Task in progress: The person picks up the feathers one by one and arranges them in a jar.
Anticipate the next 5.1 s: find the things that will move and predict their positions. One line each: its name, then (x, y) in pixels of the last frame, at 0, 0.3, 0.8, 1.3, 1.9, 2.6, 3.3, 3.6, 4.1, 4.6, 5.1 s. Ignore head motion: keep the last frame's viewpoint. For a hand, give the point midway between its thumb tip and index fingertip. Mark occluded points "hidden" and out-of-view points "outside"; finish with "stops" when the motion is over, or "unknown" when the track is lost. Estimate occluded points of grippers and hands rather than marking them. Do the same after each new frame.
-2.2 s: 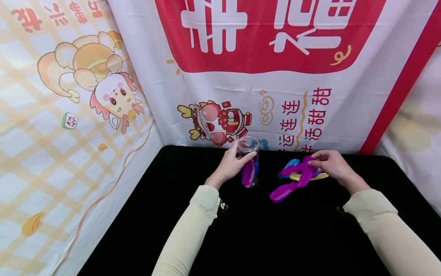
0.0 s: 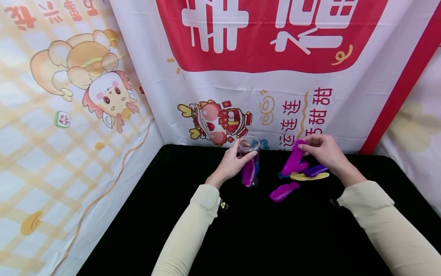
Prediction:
magenta feather: (294, 158) (293, 157) (291, 152) (288, 149) (284, 144) (280, 140) (275, 136) (272, 134) (266, 133) (262, 132) (259, 136)
right hand: (296, 145) (294, 144) (291, 141) (289, 137) (285, 133) (282, 128) (277, 124) (274, 122) (269, 122) (266, 121) (261, 126)

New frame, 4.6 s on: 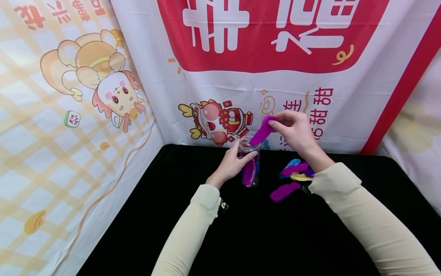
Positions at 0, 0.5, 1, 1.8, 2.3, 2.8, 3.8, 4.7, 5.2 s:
magenta feather: (263, 132) (260, 136) (256, 140) (253, 145) (252, 147) (251, 148) (250, 151) stops
right hand: (266, 121) (262, 126) (258, 130) (254, 135) (252, 137) (250, 136) (247, 137) stops

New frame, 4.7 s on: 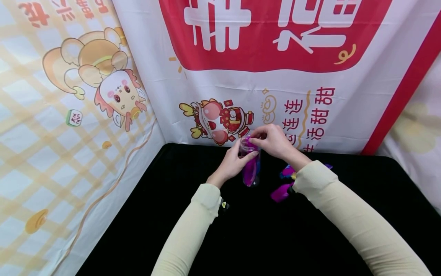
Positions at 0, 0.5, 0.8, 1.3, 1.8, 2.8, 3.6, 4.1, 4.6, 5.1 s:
magenta feather: (250, 153) (250, 153) (250, 153) (251, 154) (251, 172) stops
right hand: (246, 139) (246, 139) (246, 140) (246, 140) (248, 139) (259, 135) (272, 141) (276, 143) (281, 147) (282, 154)

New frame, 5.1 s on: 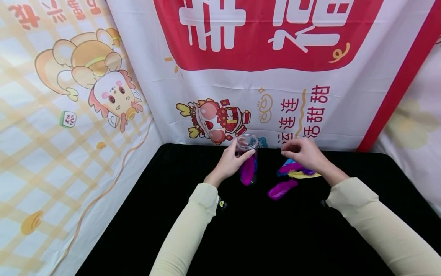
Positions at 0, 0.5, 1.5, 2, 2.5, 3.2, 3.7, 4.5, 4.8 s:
magenta feather: (282, 189) (282, 189) (282, 189) (279, 190) (279, 190) (279, 192) (276, 188) (274, 176) (274, 171)
right hand: (278, 152) (278, 162) (272, 181) (273, 186) (274, 188) (273, 189) (274, 184) (273, 172) (273, 167)

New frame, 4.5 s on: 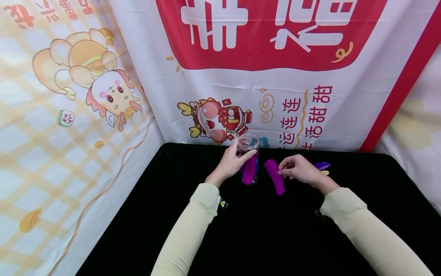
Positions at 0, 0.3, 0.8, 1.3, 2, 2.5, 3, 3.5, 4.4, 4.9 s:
magenta feather: (276, 176) (275, 171) (276, 167) (276, 163) (276, 157) (274, 152) (272, 147) (272, 143) (270, 136) (269, 131)
right hand: (274, 172) (275, 168) (275, 163) (275, 160) (275, 153) (274, 148) (272, 144) (272, 140) (271, 133) (269, 128)

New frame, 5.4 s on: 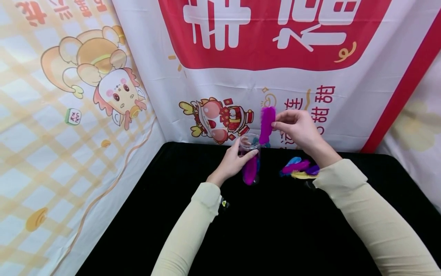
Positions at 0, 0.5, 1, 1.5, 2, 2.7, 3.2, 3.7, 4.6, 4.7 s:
magenta feather: (267, 125) (260, 125) (256, 131) (252, 137) (251, 140) (249, 142) (251, 170) stops
right hand: (268, 123) (263, 122) (257, 127) (254, 134) (252, 136) (249, 140) (251, 140) (256, 139) (273, 143) (274, 144)

